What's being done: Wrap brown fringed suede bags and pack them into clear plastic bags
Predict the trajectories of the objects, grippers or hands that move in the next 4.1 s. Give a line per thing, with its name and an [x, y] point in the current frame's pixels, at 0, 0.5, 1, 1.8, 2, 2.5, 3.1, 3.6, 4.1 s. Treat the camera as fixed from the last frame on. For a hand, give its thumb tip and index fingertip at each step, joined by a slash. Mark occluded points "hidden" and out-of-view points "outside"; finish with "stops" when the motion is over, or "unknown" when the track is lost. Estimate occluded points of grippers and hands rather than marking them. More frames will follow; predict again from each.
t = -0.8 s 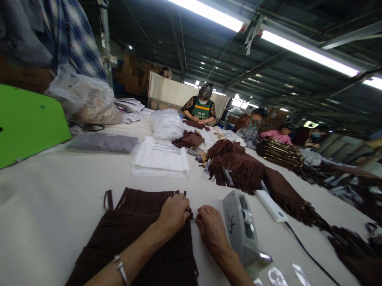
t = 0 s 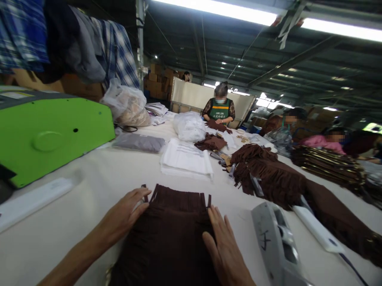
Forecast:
brown fringed suede bag: [169, 238] [175, 239] [173, 237] [174, 225] [174, 232] [170, 244] [172, 242] [180, 246] [172, 256]
left hand: [148, 205]/[152, 195] [141, 218]/[144, 202] [151, 197]/[150, 199] [173, 201]/[174, 196] [172, 209]/[173, 209] [137, 242]/[145, 230] [146, 222]/[149, 219] [144, 261]/[158, 221] unknown
right hand: [205, 234]/[207, 211] [211, 211]/[207, 202] [202, 208]/[196, 207] [178, 204]/[181, 198] [181, 211]/[181, 209] [195, 246]/[191, 238] [204, 244]/[195, 235] [214, 226]/[202, 223] [221, 269]/[214, 258]

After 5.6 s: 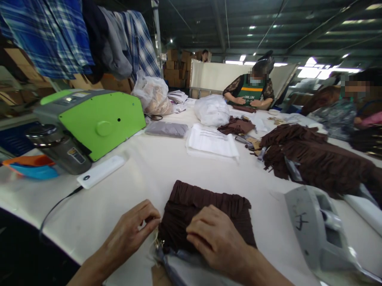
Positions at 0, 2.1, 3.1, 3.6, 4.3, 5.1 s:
brown fringed suede bag: [203, 222] [207, 232] [210, 222] [213, 220] [208, 215] [204, 214]
right hand: [189, 235]/[188, 235] [163, 259]/[157, 266] [249, 184]/[245, 171] [233, 219]/[227, 199] [250, 207]/[240, 194] [254, 205]/[247, 198]

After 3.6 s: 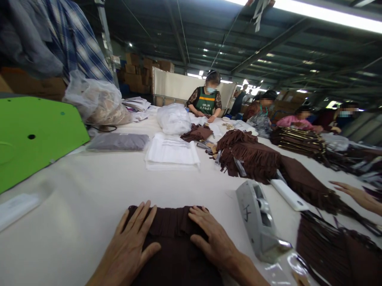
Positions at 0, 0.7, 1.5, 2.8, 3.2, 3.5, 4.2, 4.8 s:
brown fringed suede bag: [172, 248] [167, 242] [162, 243] [163, 245] [161, 245] [160, 246] [158, 248] [166, 251]
left hand: [159, 239]/[160, 209] [188, 232]/[192, 236] [200, 228]/[198, 220] [185, 245]/[193, 244] [195, 223]/[195, 214] [194, 239]/[197, 242] [195, 225]/[195, 223] [159, 206]/[164, 204]
right hand: [193, 237]/[187, 215] [209, 216]/[199, 205] [212, 213]/[206, 207] [207, 220]/[204, 238] [219, 198]/[208, 191] [202, 211]/[194, 200] [210, 233]/[203, 231] [194, 241]/[186, 231]

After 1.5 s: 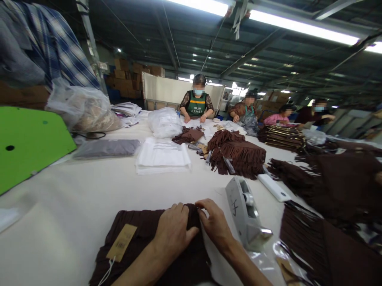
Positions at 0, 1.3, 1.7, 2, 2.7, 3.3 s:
left hand: [189, 227]/[187, 220] [173, 245]/[182, 243] [184, 223]/[185, 214] [183, 238]/[187, 241] [184, 225]/[185, 223] [148, 209]/[153, 207]
right hand: [201, 212]/[195, 206] [192, 217]/[190, 235] [206, 196]/[197, 191] [190, 210]/[184, 200] [197, 230]/[190, 229] [184, 241]/[176, 232]

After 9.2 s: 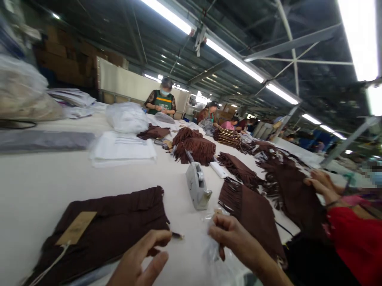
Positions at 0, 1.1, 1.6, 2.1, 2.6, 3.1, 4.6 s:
brown fringed suede bag: [107, 234] [117, 231] [118, 226] [107, 233] [106, 237] [121, 231] [120, 230]
grey tape dispenser: [198, 186] [198, 186] [196, 187] [197, 186] [199, 183] [197, 178] [197, 178]
small crumpled clear plastic wrap: [215, 246] [167, 203] [183, 189] [175, 194] stops
right hand: [211, 228]/[214, 236] [178, 191]/[179, 196] [186, 183]/[185, 184] [193, 184]/[195, 170] [200, 188]/[208, 187] [183, 196]/[184, 189] [147, 207]/[148, 207]

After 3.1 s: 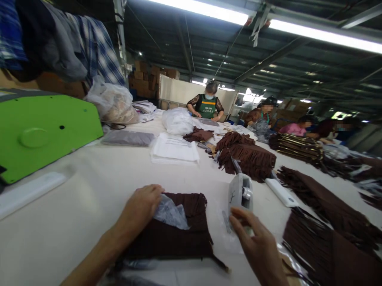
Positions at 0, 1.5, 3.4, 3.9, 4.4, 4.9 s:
brown fringed suede bag: [167, 229] [166, 227] [178, 200] stops
left hand: [163, 199]/[168, 195] [161, 219]/[169, 204] [188, 172]/[192, 164] [181, 154]/[181, 156] [177, 156]/[175, 159] [180, 149]/[181, 133]
right hand: [231, 218]/[232, 209] [190, 214]/[191, 214] [179, 156]/[181, 154] [181, 155]/[184, 155] [183, 155]/[184, 155] [186, 143]/[187, 143]

